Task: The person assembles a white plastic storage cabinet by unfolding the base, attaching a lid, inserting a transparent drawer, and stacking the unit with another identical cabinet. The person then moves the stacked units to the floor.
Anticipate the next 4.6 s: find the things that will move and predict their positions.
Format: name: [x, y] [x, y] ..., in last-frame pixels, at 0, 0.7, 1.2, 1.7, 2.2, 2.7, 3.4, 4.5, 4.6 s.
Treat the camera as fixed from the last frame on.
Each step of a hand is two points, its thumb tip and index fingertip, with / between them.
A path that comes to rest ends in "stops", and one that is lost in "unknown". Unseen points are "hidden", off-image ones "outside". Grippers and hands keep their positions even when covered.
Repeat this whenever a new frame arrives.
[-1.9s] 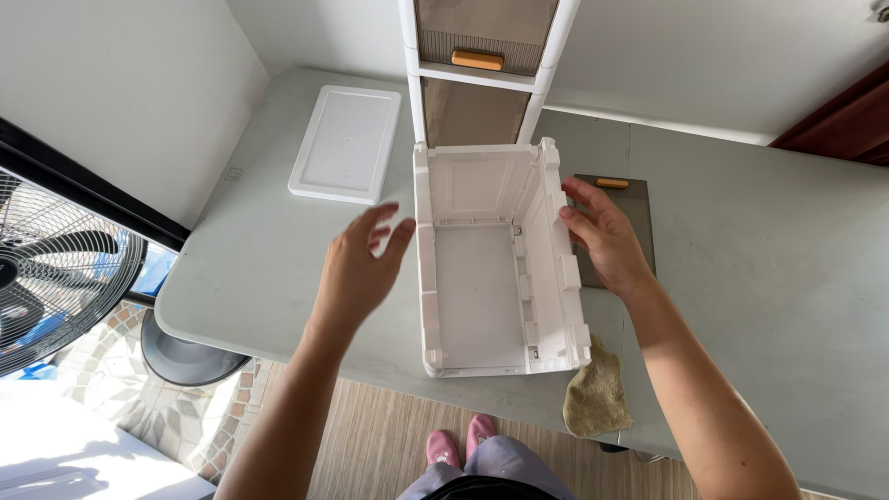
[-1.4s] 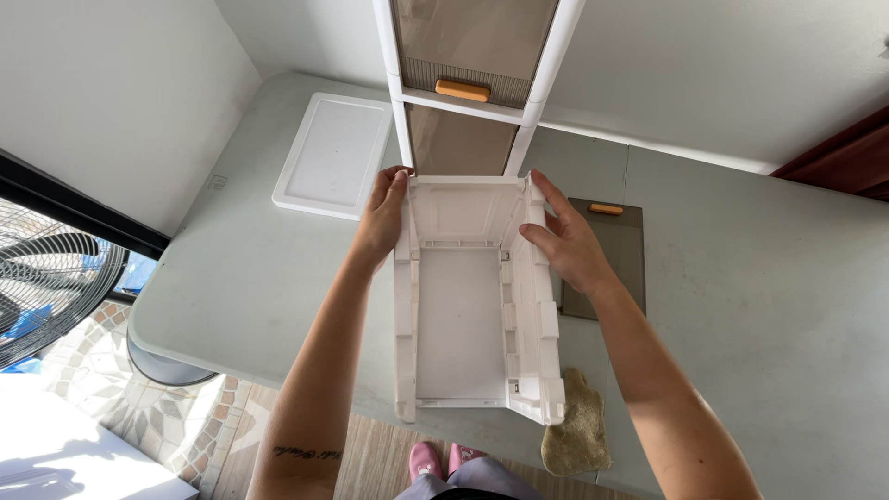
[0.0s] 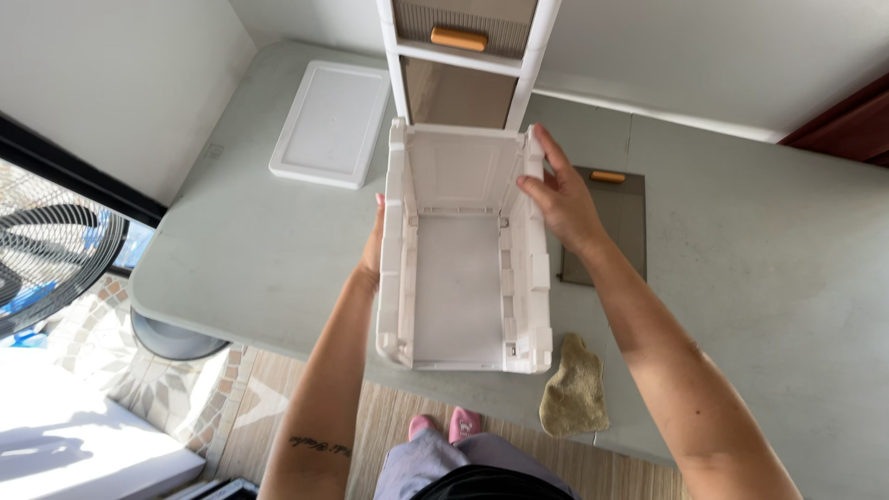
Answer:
white plastic folding cabinet body: [464, 250] [467, 225] [466, 224] [475, 225] [459, 227] [470, 226] stops
left hand: [380, 197]/[420, 197] [390, 332]/[402, 321] [414, 341]/[406, 332] [417, 339]/[407, 331] [375, 333]/[379, 308] [327, 238]/[326, 209] [223, 135]/[231, 114] [184, 146]/[197, 140] [189, 148]/[202, 143]
right hand: [521, 174]/[538, 123] [525, 325]/[516, 310] [493, 353]/[502, 339] [491, 357]/[501, 343] [535, 318]/[536, 295] [612, 159]/[603, 144] [322, 110]/[314, 104] [324, 173]/[319, 150] [325, 177]/[320, 152]

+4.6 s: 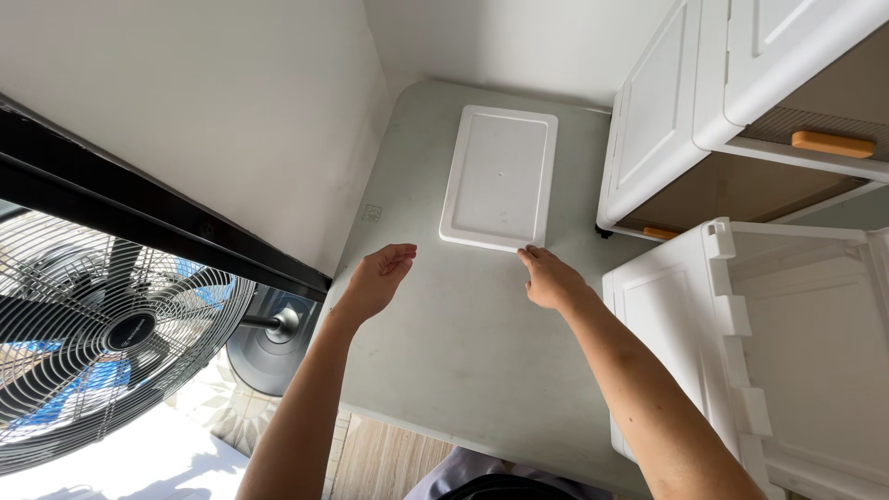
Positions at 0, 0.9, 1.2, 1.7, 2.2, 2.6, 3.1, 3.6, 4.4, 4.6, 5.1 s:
white rectangular plastic lid: [500, 176] [500, 209] [502, 258] [490, 264] [487, 260] [466, 267] [428, 264] [472, 256] [693, 193] [699, 187] [716, 186]
left hand: [408, 260]/[414, 250] [417, 263]/[423, 253] [425, 280]/[429, 268] [443, 309]/[427, 280] [442, 307]/[424, 286] [387, 326]/[382, 306] [335, 378]/[356, 348] outside/[396, 414] outside/[748, 367] [879, 444]/[751, 333] [863, 453]/[751, 336]
right hand: [533, 281]/[521, 249] [518, 307]/[516, 273] [518, 350]/[514, 327] [513, 355]/[536, 321] [514, 333]/[544, 313] [505, 348]/[526, 321] [524, 415]/[550, 346] outside/[760, 452] outside outside outside

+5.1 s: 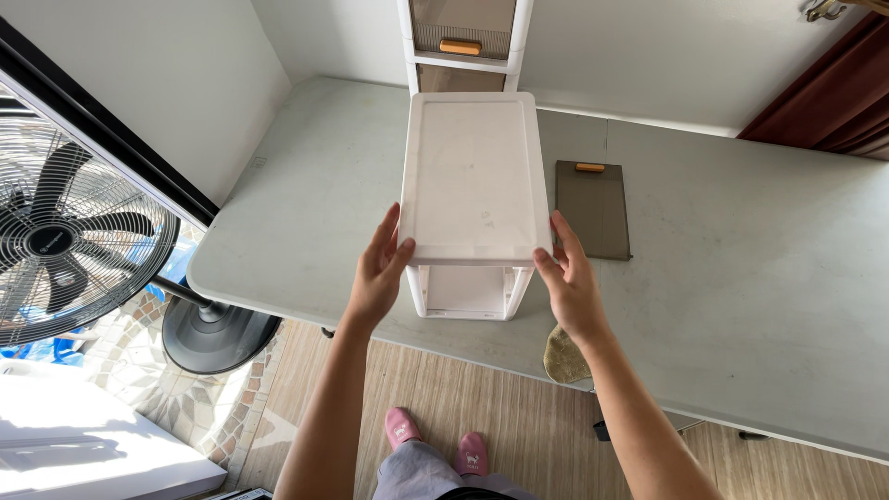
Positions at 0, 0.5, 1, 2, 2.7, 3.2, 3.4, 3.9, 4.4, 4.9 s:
white rectangular plastic lid: [475, 175] [488, 176] [488, 177] [483, 176] [484, 174] [482, 173] [476, 167] [441, 145] [425, 144] [421, 139]
left hand: [411, 240]/[395, 207] [431, 266]/[421, 228] [430, 267]/[419, 231] [429, 269]/[416, 226] [431, 267]/[423, 239] [426, 266]/[420, 239] [408, 266]/[412, 228] [388, 189]/[371, 161] [390, 150]/[365, 127] [386, 146]/[362, 122]
right hand: [539, 250]/[554, 217] [532, 270]/[548, 239] [541, 270]/[548, 242] [532, 273]/[543, 241] [535, 274]/[533, 247] [528, 268]/[535, 241] [533, 250]/[530, 230] [498, 194]/[508, 163] [471, 173]/[486, 140] [462, 150]/[479, 120]

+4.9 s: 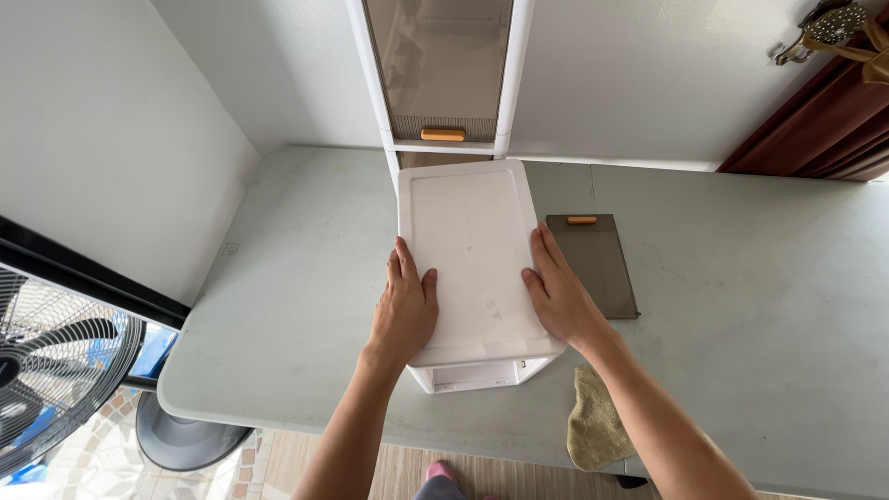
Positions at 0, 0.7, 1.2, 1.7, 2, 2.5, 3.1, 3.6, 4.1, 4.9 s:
white rectangular plastic lid: [472, 258] [489, 290] [489, 289] [491, 290] [491, 289] [488, 285] [507, 279] [607, 299] stops
left hand: [430, 270]/[395, 241] [435, 220]/[420, 191] [432, 219]/[420, 193] [424, 224]/[416, 200] [423, 225]/[415, 202] [422, 217]/[415, 193] [443, 215]/[432, 191] [558, 274]/[549, 241] [849, 449]/[837, 408] [794, 471]/[780, 445]
right hand: [526, 269]/[538, 230] [516, 217]/[525, 191] [520, 220]/[523, 195] [521, 220]/[524, 195] [521, 219]/[522, 194] [525, 233]/[527, 203] [581, 317]/[582, 273] [694, 359]/[669, 322] [742, 423]/[724, 400] [740, 373]/[777, 355]

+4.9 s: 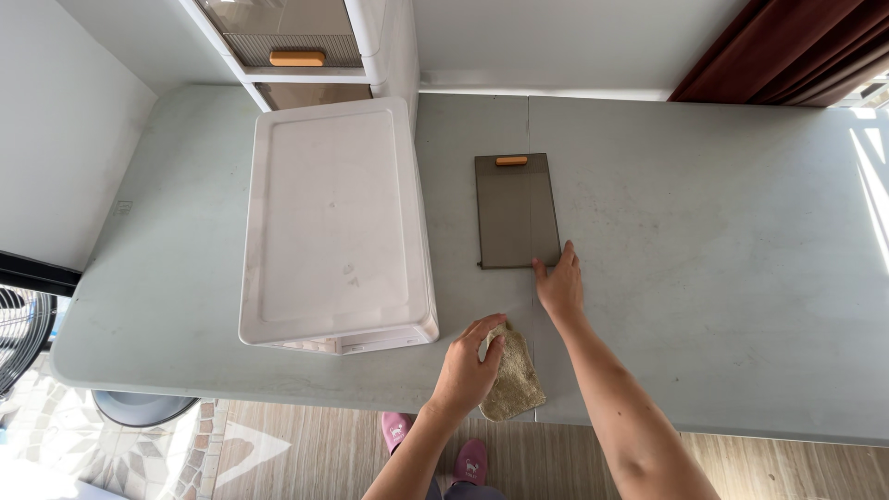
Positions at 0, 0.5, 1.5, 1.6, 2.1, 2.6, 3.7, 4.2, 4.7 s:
smoky transparent door panel with orange handle: [517, 210] [519, 219] [539, 233] [540, 236] [594, 223] [499, 332] [401, 353] [435, 349] [435, 355]
left hand: [500, 336]/[502, 316] [499, 326]/[501, 308] [540, 292]/[505, 261] [542, 297]/[506, 263] [477, 354]/[479, 318] [322, 385]/[357, 342] [279, 361]/[306, 361] [277, 345]/[291, 335] [296, 332]/[292, 329]
right hand: [535, 261]/[571, 241] [536, 271]/[578, 253] [587, 271]/[593, 270] [587, 274]/[591, 271] [625, 285]/[623, 278] [558, 276]/[546, 264] [410, 336]/[412, 316] [412, 316]/[409, 294] [420, 315]/[418, 301]

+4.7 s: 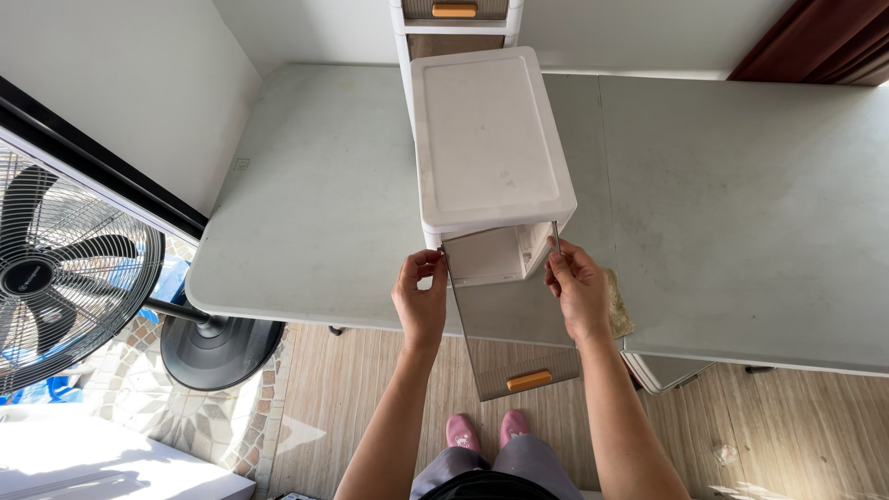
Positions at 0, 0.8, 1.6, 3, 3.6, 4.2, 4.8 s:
left hand: [443, 259]/[438, 257] [439, 246]/[427, 210] [451, 248]/[446, 212] [437, 235]/[450, 225] [421, 234]/[420, 243] [429, 237]/[420, 246] [448, 243]/[416, 210]

